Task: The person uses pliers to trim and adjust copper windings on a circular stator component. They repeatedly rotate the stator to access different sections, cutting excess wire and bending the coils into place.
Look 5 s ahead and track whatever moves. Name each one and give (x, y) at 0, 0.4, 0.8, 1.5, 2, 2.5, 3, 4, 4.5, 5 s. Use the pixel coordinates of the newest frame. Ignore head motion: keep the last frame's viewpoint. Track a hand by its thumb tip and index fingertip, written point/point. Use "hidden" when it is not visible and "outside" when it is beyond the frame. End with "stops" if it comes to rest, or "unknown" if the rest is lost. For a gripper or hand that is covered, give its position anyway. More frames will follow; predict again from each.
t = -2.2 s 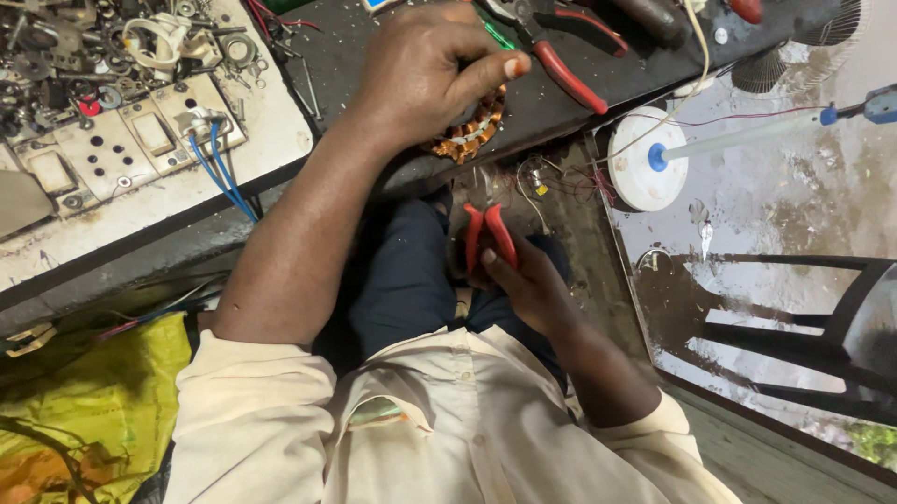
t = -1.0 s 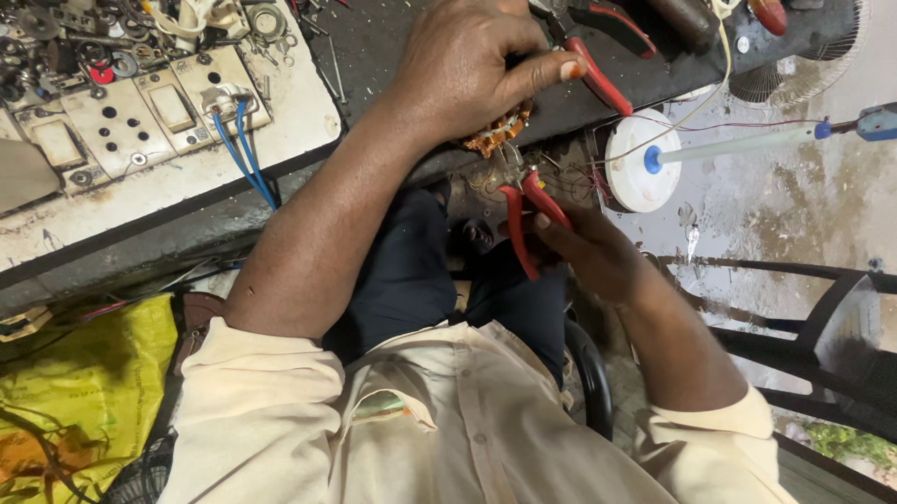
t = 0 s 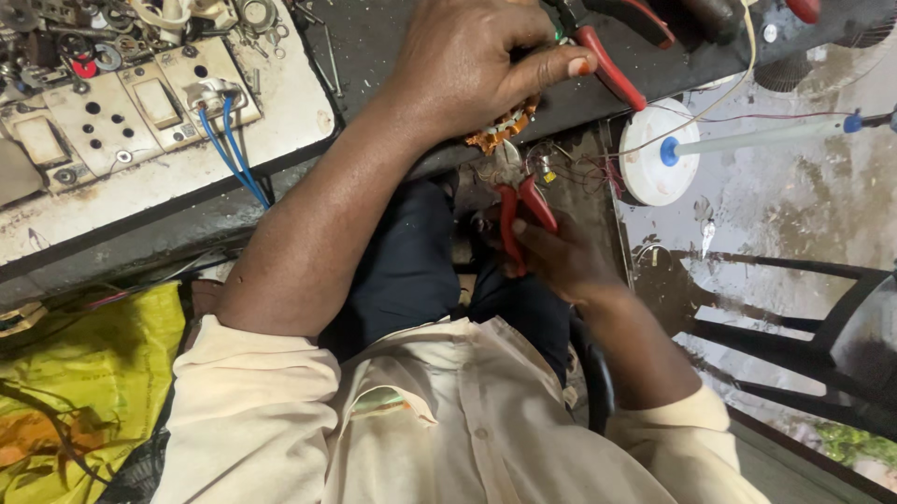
copper-wound circular stator: (499, 123) (503, 119) (509, 120) (509, 124) (504, 117) (501, 116) (502, 118) (507, 123) (509, 135) (512, 145)
small red-handled cutting pliers: (519, 200) (500, 200) (494, 201) (481, 197) (512, 217) (495, 209) (497, 206) (505, 220) (515, 220) (534, 210)
left hand: (587, 72)/(532, 69) (576, 79)/(546, 67) (576, 81)/(547, 72) (578, 75)/(542, 79) (566, 35)/(552, 41) (571, 42)/(528, 66) (557, 22)/(554, 27) (577, 55)/(534, 62) (592, 77)/(533, 71) (602, 104)/(559, 75)
right hand: (518, 224)/(501, 216) (488, 231)/(473, 211) (476, 236)/(464, 218) (456, 210)/(460, 190) (500, 258)/(488, 221) (474, 238)/(472, 209) (477, 211)/(480, 190) (505, 247)/(495, 248) (515, 242)/(502, 245) (543, 232)/(522, 241)

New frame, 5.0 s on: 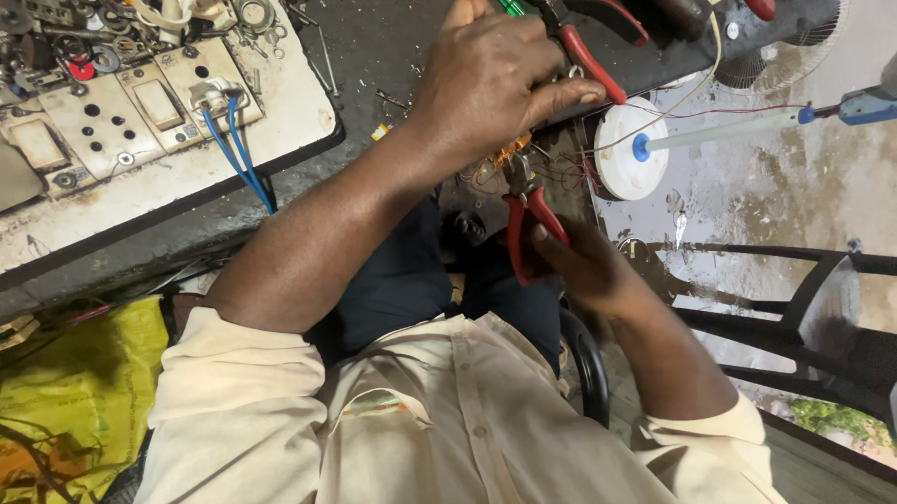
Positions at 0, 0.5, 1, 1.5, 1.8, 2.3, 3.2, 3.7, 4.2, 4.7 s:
copper-wound circular stator: (507, 146) (513, 144) (504, 150) (513, 150) (523, 148) (528, 148) (526, 143) (523, 134) (523, 130) (532, 135)
small red-handled cutting pliers: (527, 209) (534, 202) (526, 213) (502, 225) (493, 223) (482, 221) (510, 231) (479, 220) (480, 210) (439, 237)
left hand: (594, 105)/(552, 77) (589, 116)/(551, 79) (587, 118)/(547, 83) (589, 126)/(546, 93) (593, 123)/(555, 92) (594, 114)/(553, 91) (591, 106)/(548, 87) (588, 88)/(554, 79) (586, 79)/(551, 77) (579, 59)/(556, 60)
right hand: (536, 231)/(515, 240) (552, 216)/(536, 224) (525, 233)/(510, 240) (490, 255)/(476, 239) (470, 257)/(466, 238) (457, 246)/(455, 226) (507, 254)/(483, 247) (460, 237)/(457, 221) (460, 213)/(463, 199) (429, 261)/(432, 237)

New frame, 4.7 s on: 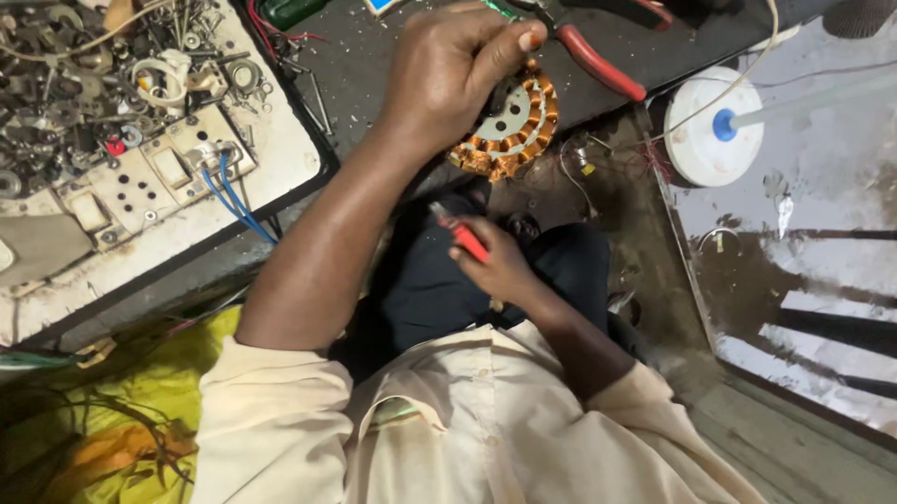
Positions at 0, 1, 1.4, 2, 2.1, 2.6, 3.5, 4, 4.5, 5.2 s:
copper-wound circular stator: (505, 122) (487, 112) (491, 102) (495, 102) (495, 102) (490, 104) (491, 100) stops
small red-handled cutting pliers: (462, 234) (526, 256) (521, 230) (512, 211) (511, 210) (516, 210) (535, 201) (519, 210) (493, 214) (500, 209)
left hand: (533, 35)/(520, 40) (507, 27)/outside (521, 69)/(471, 8) (533, 79)/(490, 8) (534, 78)/(493, 6) (532, 87)/(491, 22) (531, 111)/(497, 27) (531, 101)/(493, 32) (535, 110)/(501, 34) (527, 76)/(491, 31)
right hand: (455, 258)/(456, 235) (522, 276)/(515, 253) (521, 256)/(513, 238) (513, 237)/(502, 216) (512, 236)/(502, 221) (522, 237)/(511, 238) (556, 208)/(538, 222) (532, 220)/(504, 222) (471, 247)/(468, 236) (487, 224)/(478, 202)

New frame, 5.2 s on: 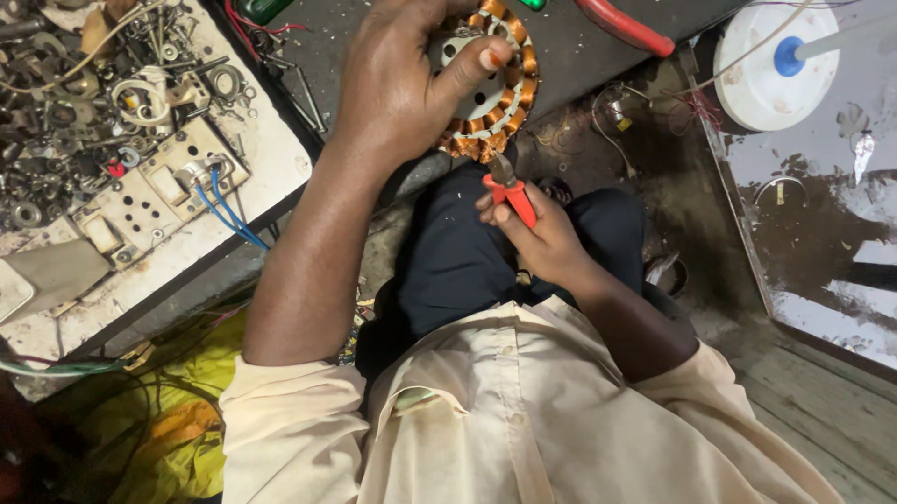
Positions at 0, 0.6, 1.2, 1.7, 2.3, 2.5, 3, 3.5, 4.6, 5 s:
copper-wound circular stator: (479, 84) (479, 91) (473, 69) (469, 15) (440, 93) (451, 117) (490, 107) (491, 97) (489, 109) (489, 108)
small red-handled cutting pliers: (509, 193) (563, 247) (631, 269) (527, 168) (501, 240) (523, 259) (547, 288) (556, 221) (593, 155) (594, 148)
left hand: (503, 51)/(467, 4) (495, 30)/(465, 0) (486, 2)/outside outside (467, 130)/(430, 28) (480, 154)/(436, 57) (513, 60)/(479, 18) (517, 52)/(475, 7) (515, 53)/(486, 35) (517, 53)/(486, 39)
right hand: (495, 210)/(486, 187) (562, 260)/(544, 243) (613, 310)/(604, 277) (524, 186)/(529, 143) (521, 248)/(499, 204) (537, 280)/(521, 232) (545, 312)/(547, 272) (553, 247)/(553, 242) (619, 176)/(614, 136) (624, 169)/(618, 130)

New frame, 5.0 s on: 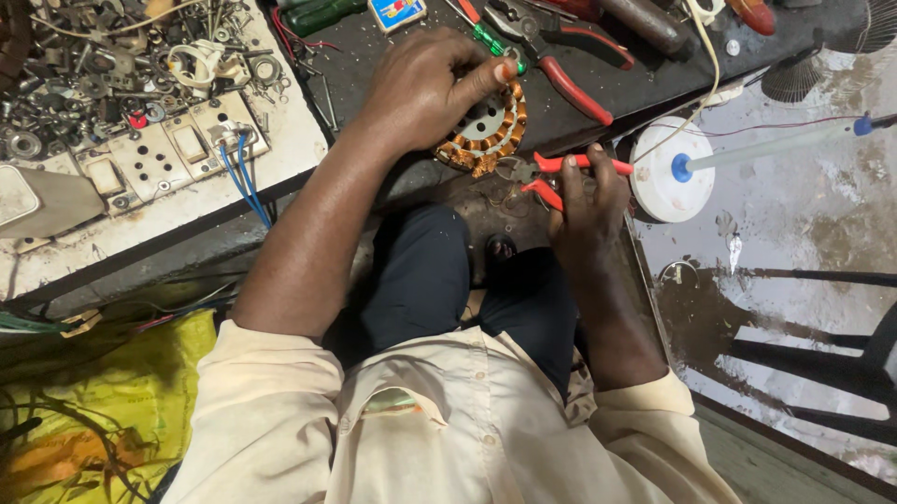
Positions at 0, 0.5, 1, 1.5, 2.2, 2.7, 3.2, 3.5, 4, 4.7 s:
copper-wound circular stator: (478, 119) (476, 121) (494, 116) (491, 121) (519, 117) (492, 113) stops
small red-handled cutting pliers: (549, 175) (536, 180) (537, 185) (534, 197) (547, 278) (501, 248) (511, 219) (512, 218) (520, 218) (509, 225)
left hand: (510, 73)/(479, 70) (509, 78)/(479, 67) (521, 78)/(495, 58) (513, 80)/(492, 54) (532, 91)/(519, 52) (515, 97)/(495, 47) (524, 113)/(498, 50) (527, 142)/(501, 55) (531, 147)/(503, 49) (530, 155)/(501, 52)
right hand: (570, 197)/(570, 161) (554, 191)/(559, 161) (535, 201)/(556, 160) (530, 218)/(555, 173) (528, 301)/(529, 275) (502, 271)/(494, 245) (507, 242)/(503, 229) (510, 241)/(510, 241) (528, 233)/(522, 247) (501, 245)/(494, 246)

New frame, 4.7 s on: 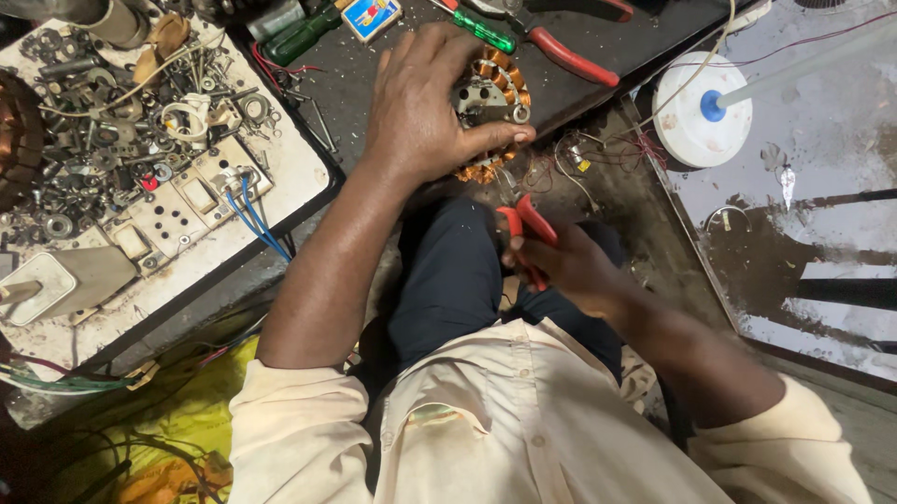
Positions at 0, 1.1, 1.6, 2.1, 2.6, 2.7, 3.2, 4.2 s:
small red-handled cutting pliers: (521, 220) (512, 221) (523, 218) (517, 216) (516, 208) (519, 207) (513, 204) (557, 239)
left hand: (528, 147)/(481, 46) (526, 134)/(477, 55) (512, 113)/(466, 54) (510, 109)/(465, 62) (510, 102)/(463, 61) (510, 103)/(461, 60) (507, 98)/(465, 59) (511, 88)/(471, 67)
right hand: (516, 242)/(509, 243) (503, 242)/(494, 227) (514, 240)/(507, 238) (503, 237)/(504, 230) (505, 227)/(510, 220) (506, 233)/(508, 221) (496, 228)/(496, 211) (533, 265)/(533, 249)

